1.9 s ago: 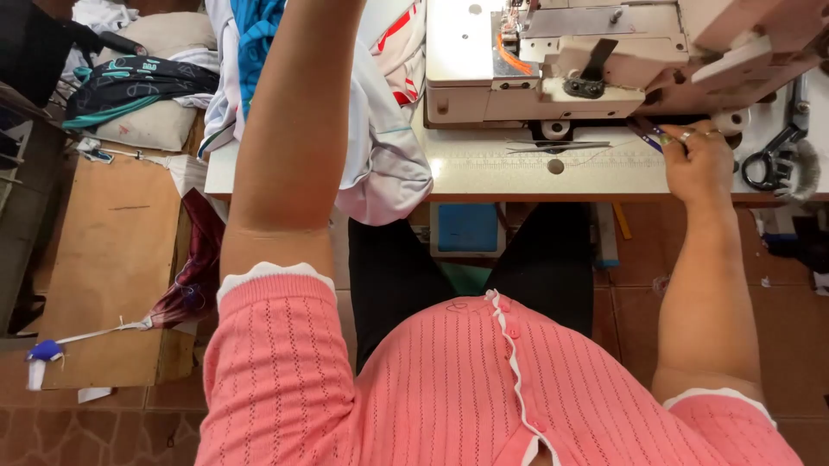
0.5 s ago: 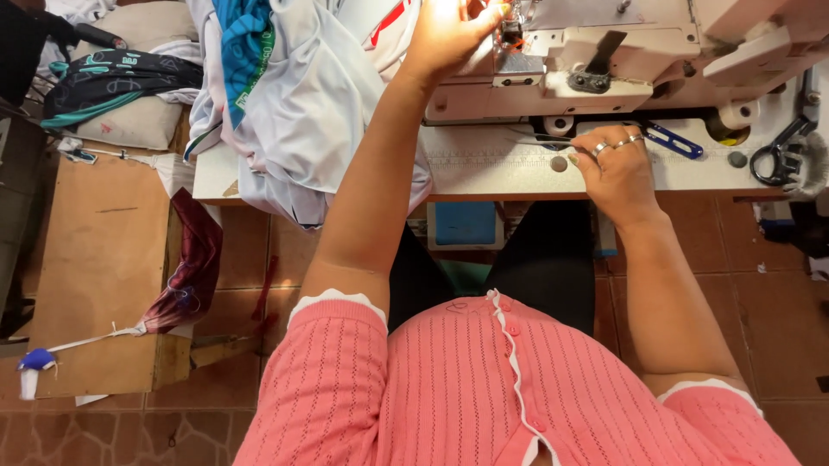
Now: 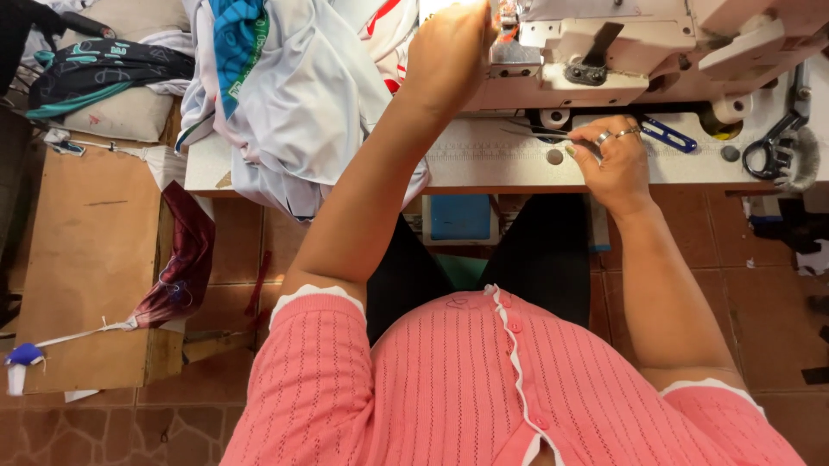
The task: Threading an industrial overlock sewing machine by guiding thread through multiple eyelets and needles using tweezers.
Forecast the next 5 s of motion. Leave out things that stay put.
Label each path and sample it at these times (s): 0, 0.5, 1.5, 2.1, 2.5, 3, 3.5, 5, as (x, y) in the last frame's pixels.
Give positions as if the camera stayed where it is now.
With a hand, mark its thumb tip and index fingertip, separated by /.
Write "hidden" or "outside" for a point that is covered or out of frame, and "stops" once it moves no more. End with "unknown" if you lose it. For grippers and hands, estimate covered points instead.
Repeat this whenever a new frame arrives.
orange and blue thread strands: (503, 32) (513, 36) (489, 144) (471, 153) (505, 122) (488, 133) (514, 109) (491, 133)
left hand: (482, 28)/(473, 37) (541, 81)/(527, 86) (456, 249)/(460, 244) (450, 239)/(467, 238) (455, 268)/(463, 270) (481, 185)/(495, 162) (461, 256)/(468, 258) (453, 111)/(468, 97)
right hand: (573, 146)/(573, 139) (573, 144)/(572, 139) (519, 197)/(520, 192) (512, 203)/(494, 186) (515, 167)/(506, 145) (496, 275)/(488, 271) (518, 151)/(514, 133) (584, 126)/(581, 110)

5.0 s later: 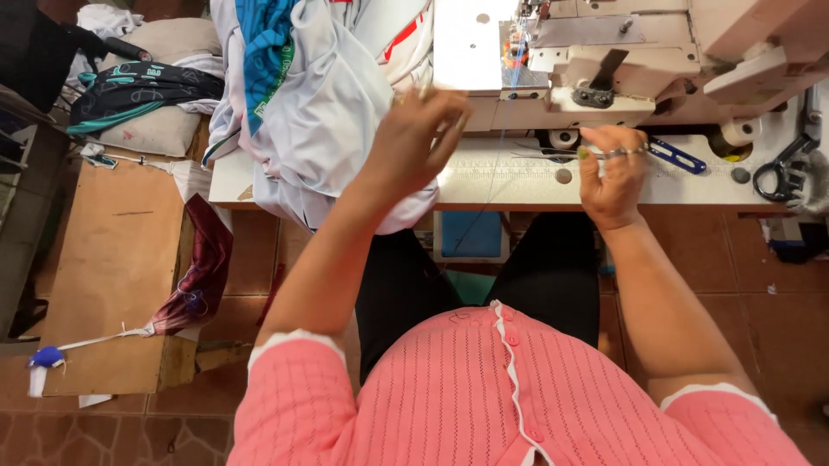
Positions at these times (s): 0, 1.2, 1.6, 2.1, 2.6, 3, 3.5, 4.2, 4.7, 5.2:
left hand: (457, 130)/(471, 117) outside (492, 45)/(488, 19) (397, 31)/(398, 3) (504, 32)/(504, 32) (488, 24)/(486, 26) (297, 25)/(302, 14) (385, 19)/(385, 17) (470, 50)/(458, 40) (372, 24)/(367, 21)

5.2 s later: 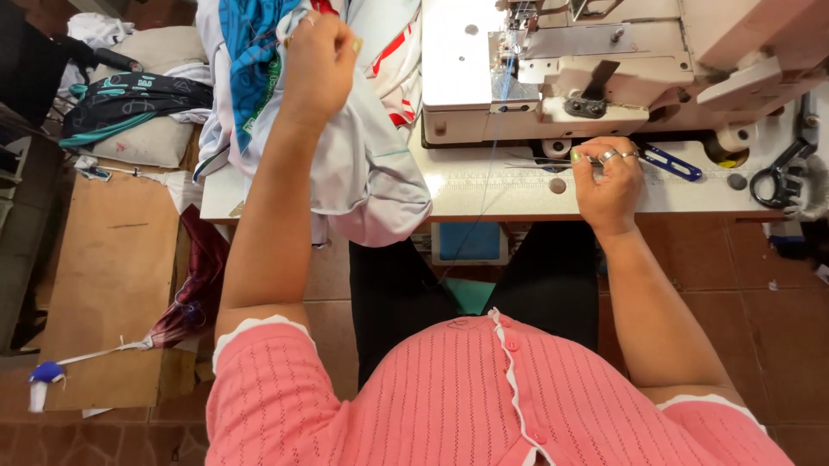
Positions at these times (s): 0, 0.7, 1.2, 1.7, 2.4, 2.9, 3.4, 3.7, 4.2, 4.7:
left hand: (360, 46)/(354, 43) (444, 26)/(429, 42) (336, 40)/(315, 36) (77, 195)/(75, 195) (411, 87)/(416, 91) (373, 3)/(381, 22) (185, 38)/(195, 53) outside/(20, 178) (367, 107)/(355, 70) (259, 82)/(268, 94)
right hand: (582, 155)/(578, 153) (584, 154)/(581, 154) (599, 157)/(591, 153) (597, 165)/(593, 162) (589, 156)/(585, 155) (590, 152)/(586, 154) (593, 153)/(587, 152) (591, 151)/(587, 149) (590, 151)/(587, 151) (651, 168)/(646, 157)

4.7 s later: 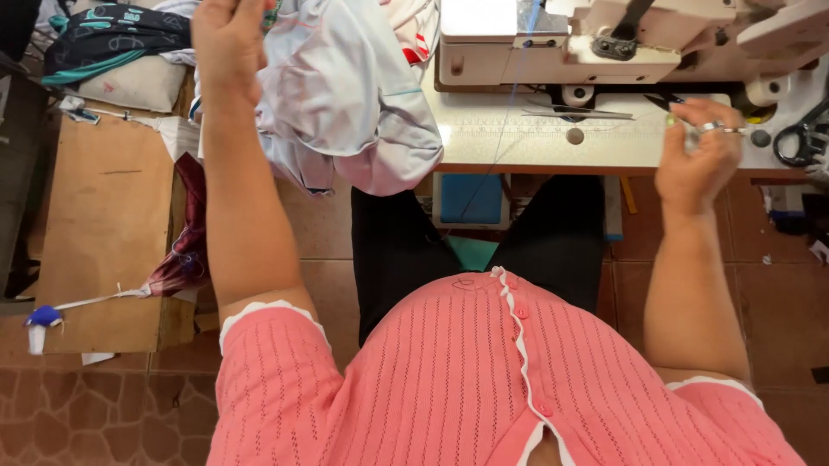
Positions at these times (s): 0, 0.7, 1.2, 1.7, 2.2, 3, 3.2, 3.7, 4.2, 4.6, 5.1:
blue thread snips: (671, 106) (672, 102) (678, 138) (479, 84) (435, 86) (624, 97) (661, 99) (655, 92) (667, 82) stops
orange and blue thread strands: (504, 127) (504, 127) (467, 93) (426, 56) (409, 73) hidden hidden hidden hidden hidden hidden
left hand: (266, 2)/(276, 16) (172, 103)/(174, 89) (447, 40)/outside (398, 70)/(390, 96) (390, 81)/(388, 100) (338, 213)/(336, 197) (410, 224)/(378, 183) (498, 294)/(548, 252) (552, 115)/(593, 126) outside outside
right hand: (680, 122)/(676, 110) (692, 129)/(686, 111) (673, 135)/(680, 122) (478, 89)/(482, 64) (441, 90)/(443, 72) unknown

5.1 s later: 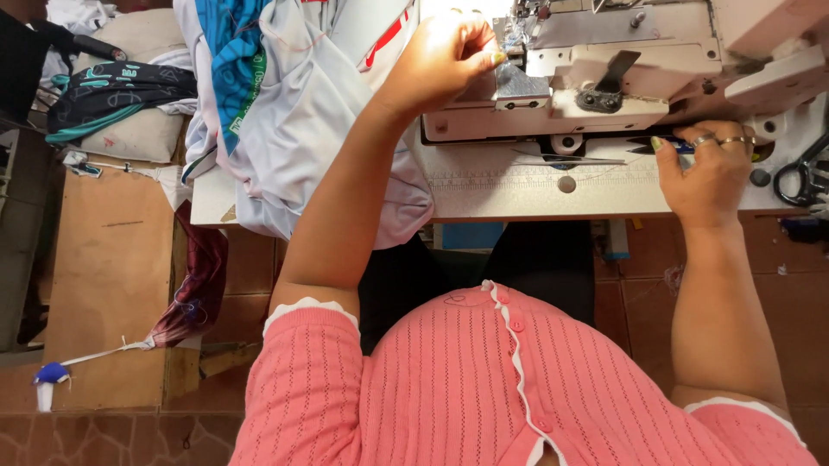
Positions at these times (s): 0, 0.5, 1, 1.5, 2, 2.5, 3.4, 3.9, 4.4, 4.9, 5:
blue thread snips: (671, 148) (671, 148) (671, 148) (671, 148) (671, 148) (671, 148) (675, 150) (599, 191) (576, 204) (671, 161) (684, 172)
thin pale needle thread: hidden hidden (506, 66) (499, 67) (504, 64) (502, 92) (500, 133) (493, 143) (493, 146) (505, 190) (506, 191)
left hand: (491, 55)/(477, 62) (498, 62)/(483, 62) (495, 67)/(459, 78) (489, 72)/(458, 78) (464, 85)/(444, 80) (390, 22)/(389, 24) (506, 183)/(511, 187) (518, 174)/(508, 181) (520, 187)/(516, 189) (487, 183)/(485, 187) (485, 188)/(486, 191)
right hand: (666, 139)/(682, 133) (669, 138)/(679, 135) (537, 44)/(525, 45) (535, 24)/(517, 34) (516, 58)/(520, 67) (561, 205)/(562, 196) (674, 155)/(674, 136) (595, 193)/(598, 175) (561, 200)/(562, 180) (647, 163)/(664, 138) (611, 163)/(622, 147)

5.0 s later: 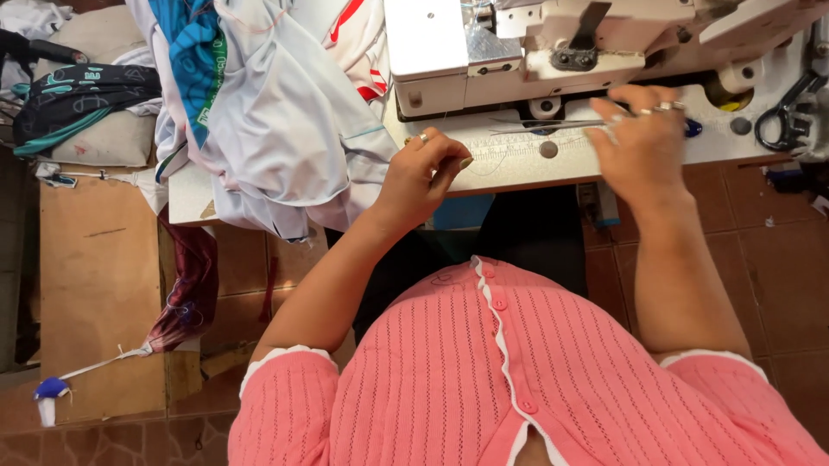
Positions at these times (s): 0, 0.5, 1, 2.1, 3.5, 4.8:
long metal tweezers: (551, 126) (539, 160) (593, 101) (543, 128) (520, 158) (552, 52)
thin pale needle thread: (484, 159) (490, 159) (452, 130) (452, 108) (438, 106) outside
left hand: (463, 159)/(464, 161) (485, 175)/(486, 179) (436, 116)/(438, 114) (446, 113)/(453, 89) (436, 102)/(454, 101) (465, 26)/outside
right hand: (590, 124)/(600, 107) (573, 159)/(555, 149) (526, 109)/(542, 101) (476, 118)/(480, 110) (456, 135)/(458, 126) (507, 15)/(507, 2)

